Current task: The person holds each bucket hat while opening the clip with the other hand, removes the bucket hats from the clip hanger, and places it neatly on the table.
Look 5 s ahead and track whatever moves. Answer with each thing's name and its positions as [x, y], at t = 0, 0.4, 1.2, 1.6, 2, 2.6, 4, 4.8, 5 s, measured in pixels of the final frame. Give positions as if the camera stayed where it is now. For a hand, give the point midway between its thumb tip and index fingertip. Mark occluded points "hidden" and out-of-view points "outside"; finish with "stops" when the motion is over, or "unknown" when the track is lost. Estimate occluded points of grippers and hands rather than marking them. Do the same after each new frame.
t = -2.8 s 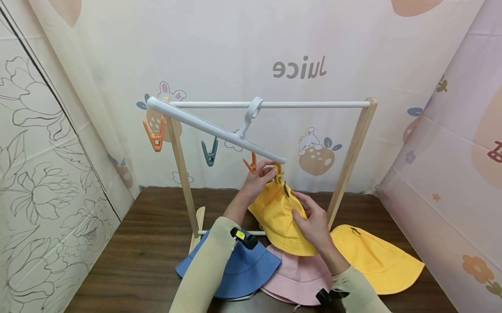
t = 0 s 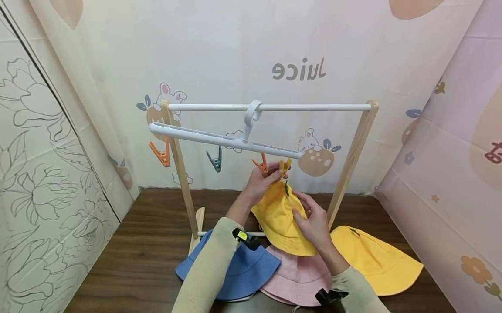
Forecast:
yellow bucket hat with green sprout: [282, 220] [283, 220] [285, 218] [287, 218] [288, 218] [292, 220] [308, 225] [327, 228] [332, 230]
left hand: [292, 168] [293, 166] [289, 175] [279, 179] [269, 185] [259, 190] [240, 202] [227, 204] [224, 204]
right hand: [301, 201] [301, 201] [303, 200] [306, 200] [308, 201] [312, 203] [337, 213] [359, 218] [364, 219]

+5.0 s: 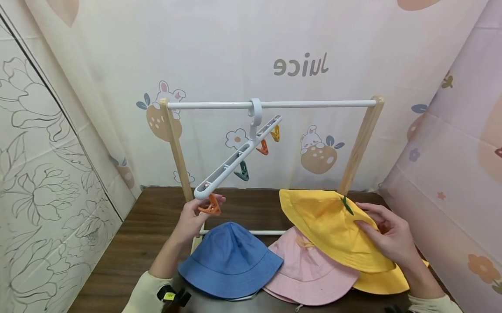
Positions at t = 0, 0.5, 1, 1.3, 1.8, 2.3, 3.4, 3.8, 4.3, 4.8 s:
yellow bucket hat with green sprout: [336, 229] [350, 231] [364, 233] [375, 237] [394, 243] [409, 247] [428, 242] [421, 231] [409, 231] [405, 238]
left hand: [226, 203] [222, 206] [218, 213] [209, 216] [194, 215] [182, 215] [165, 214] stops
right hand: [368, 218] [381, 219] [397, 219] [408, 221] [430, 224] [450, 225] [473, 220] [470, 217] [455, 220] [450, 225]

